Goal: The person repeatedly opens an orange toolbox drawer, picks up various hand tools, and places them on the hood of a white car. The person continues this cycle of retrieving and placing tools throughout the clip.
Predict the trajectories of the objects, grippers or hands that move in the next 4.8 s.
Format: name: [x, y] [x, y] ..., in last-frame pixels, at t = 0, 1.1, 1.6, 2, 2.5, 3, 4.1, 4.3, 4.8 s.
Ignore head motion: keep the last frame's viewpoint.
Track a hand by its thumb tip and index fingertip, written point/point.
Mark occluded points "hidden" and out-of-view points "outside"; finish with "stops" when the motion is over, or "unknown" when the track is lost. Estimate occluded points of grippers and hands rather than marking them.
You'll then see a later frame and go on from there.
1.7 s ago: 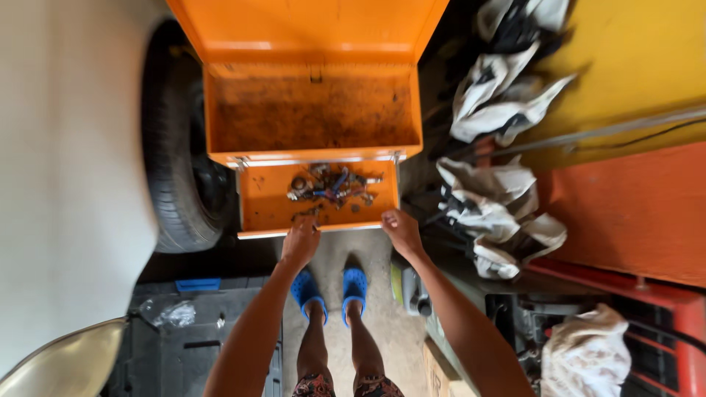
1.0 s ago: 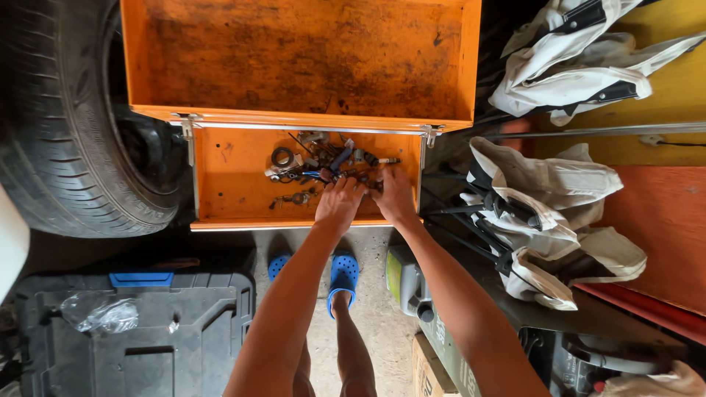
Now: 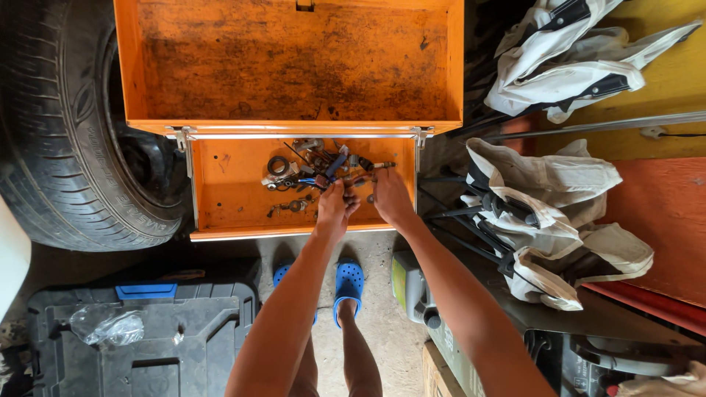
handful of small bolts and nuts: [349, 198] [317, 186] [284, 199] [280, 200] [284, 200] [285, 203] [266, 207] stops
left hand: [338, 182]/[350, 187] [298, 172]/[314, 175] [262, 178]/[272, 192] [250, 191]/[271, 191] [256, 185]/[270, 193] [258, 194]/[271, 198] [234, 200]/[250, 204] [229, 202]/[247, 206] [227, 203]/[245, 206]
right hand: [372, 181]/[376, 175] [358, 202]/[366, 195] [310, 207]/[314, 200] [321, 217]/[323, 205] [297, 193]/[295, 189] [318, 204]/[313, 199] [296, 218]/[282, 213] [300, 216]/[288, 212] [290, 213]/[289, 204]

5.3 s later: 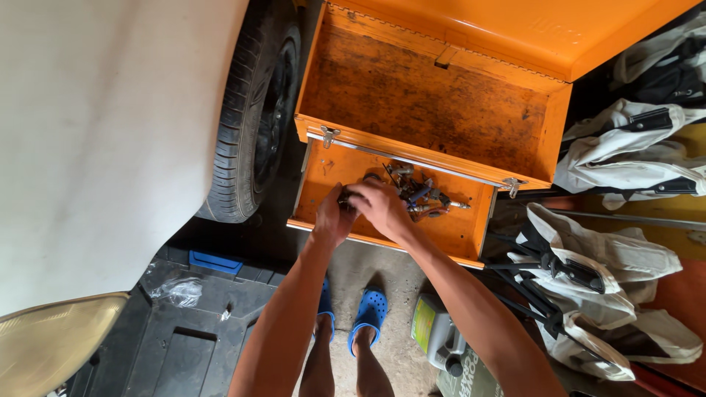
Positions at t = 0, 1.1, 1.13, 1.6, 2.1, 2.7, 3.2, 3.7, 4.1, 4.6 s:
handful of small bolts and nuts: [346, 200] [343, 204] [343, 204] [384, 208] [434, 206] [335, 153] [37, 122] outside outside outside
left hand: [337, 185]/[351, 185] [329, 187]/[345, 192] [329, 188]/[347, 192] [366, 194]/[387, 184] [393, 182]/[425, 173] [305, 123]/[341, 104] outside/[2, 87] outside outside unknown
right hand: [354, 199]/[353, 191] [382, 215]/[385, 209] [382, 213]/[384, 207] [414, 202]/[404, 187] [492, 204]/[482, 175] [367, 196]/[354, 130] outside outside outside outside

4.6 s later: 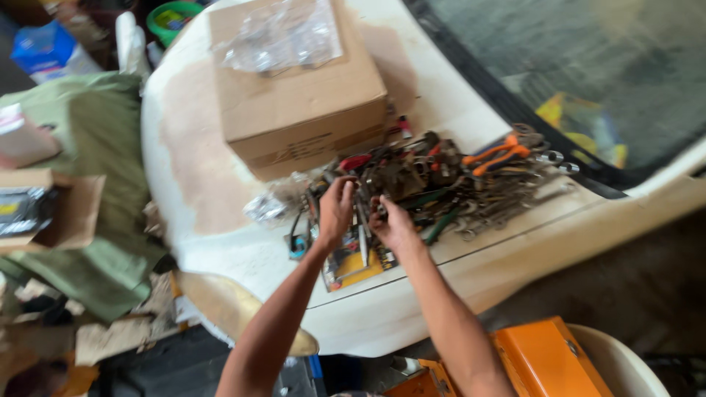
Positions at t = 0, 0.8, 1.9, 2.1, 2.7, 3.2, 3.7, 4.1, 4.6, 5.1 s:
handful of small bolts and nuts: [381, 211] [318, 213] hidden hidden hidden hidden hidden hidden hidden hidden
left hand: [349, 183]/[353, 179] [324, 219]/[324, 216] [322, 204]/[325, 200] [347, 192]/[353, 184] [409, 269]/[421, 242] outside/[508, 378] outside outside outside outside
right hand: [382, 197]/[375, 201] [332, 211]/[321, 205] [346, 197]/[341, 190] [356, 195]/[353, 183] [418, 269]/[419, 246] outside/[526, 370] outside outside outside outside

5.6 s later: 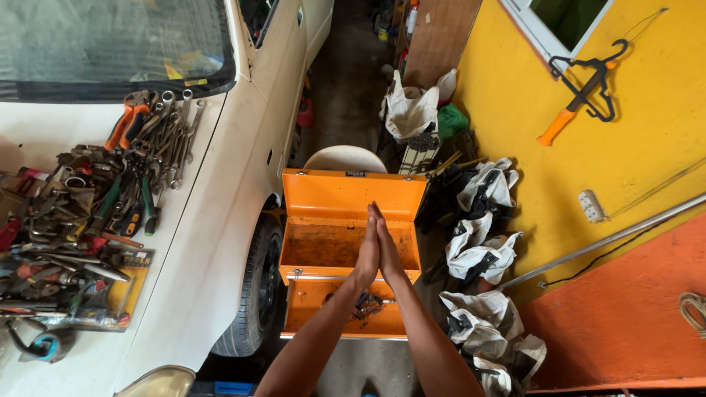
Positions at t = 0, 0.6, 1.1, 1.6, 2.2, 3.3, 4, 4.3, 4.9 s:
round metal fitting with silver bracket: [327, 300] [327, 300] [327, 300] [327, 300] [333, 291] [322, 291] [322, 291] [317, 293] [306, 281]
small metal washer: hidden hidden hidden hidden hidden [328, 290] [330, 293] [324, 293] [303, 281]
left hand: [371, 219]/[373, 214] [372, 247]/[366, 230] [330, 300]/[330, 295] [321, 291]/[326, 283] [324, 289]/[329, 279] [316, 288]/[312, 284] [315, 289]/[314, 288] [307, 290]/[310, 291] [297, 285]/[300, 282]
right hand: [382, 224]/[376, 209] [384, 239]/[375, 227] [376, 305]/[376, 296] [355, 303]/[354, 297] [342, 291]/[342, 287] [335, 289]/[335, 287] [328, 293]/[328, 289] [325, 294]/[326, 291] [304, 278]/[304, 276]

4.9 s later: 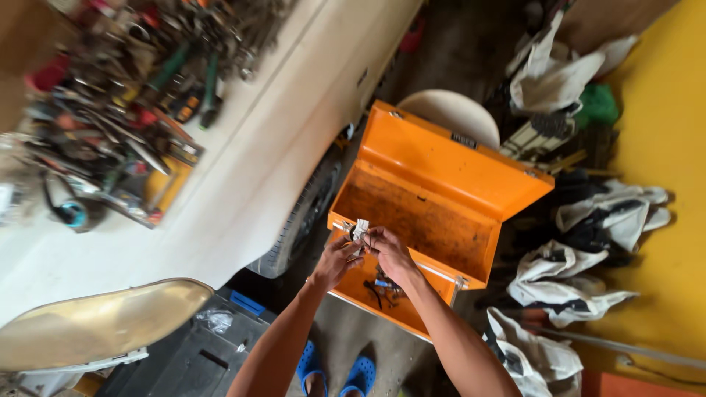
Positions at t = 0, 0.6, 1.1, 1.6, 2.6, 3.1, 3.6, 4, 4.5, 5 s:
round metal fitting with silver bracket: [357, 230] [249, 160] [119, 165] [94, 151] [98, 156] hidden hidden hidden hidden hidden
small metal washer: [366, 238] [303, 162] [185, 136] [123, 139] hidden hidden hidden hidden hidden hidden
left hand: [359, 241]/[362, 238] [256, 171]/[257, 170] [134, 173]/[135, 178] [120, 160]/[111, 168] [107, 180]/[97, 170] [126, 143]/[103, 124] [234, 161]/[237, 137] [293, 167]/[309, 151] [417, 210]/[420, 191] [507, 240]/[500, 215]
right hand: [368, 236]/[369, 233] [301, 161]/[301, 158] [181, 135]/[178, 129] [127, 141]/[120, 134] [132, 126]/[117, 125] [132, 137]/[124, 130] [246, 133]/[245, 120] [321, 170]/[317, 158] [432, 204]/[422, 176] [496, 244]/[477, 222]

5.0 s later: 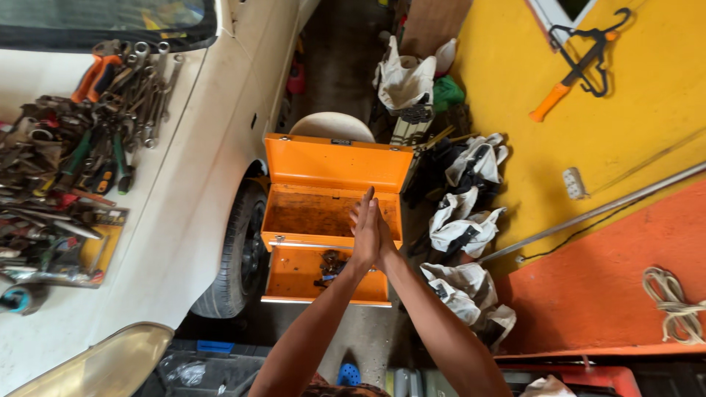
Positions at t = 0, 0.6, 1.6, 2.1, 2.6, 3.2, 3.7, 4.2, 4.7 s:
thin curved black strip: [331, 288] [331, 288] [331, 288] [331, 288] [331, 288] [331, 288] [317, 268] [291, 254] [302, 268]
left hand: [372, 201]/[370, 188] [366, 210]/[373, 202] [348, 203]/[356, 204] [343, 202]/[357, 194] [312, 261]/[312, 259] [312, 268]/[314, 261] [308, 268]/[307, 262] [287, 259]/[288, 261] [293, 270]/[293, 266]
right hand: [375, 209]/[365, 200] [367, 197]/[354, 183] [355, 192]/[338, 177] [358, 211]/[361, 198] [359, 275]/[360, 268] [334, 275]/[335, 272] [333, 270]/[333, 266] [328, 272]/[323, 269] [327, 273]/[323, 269]

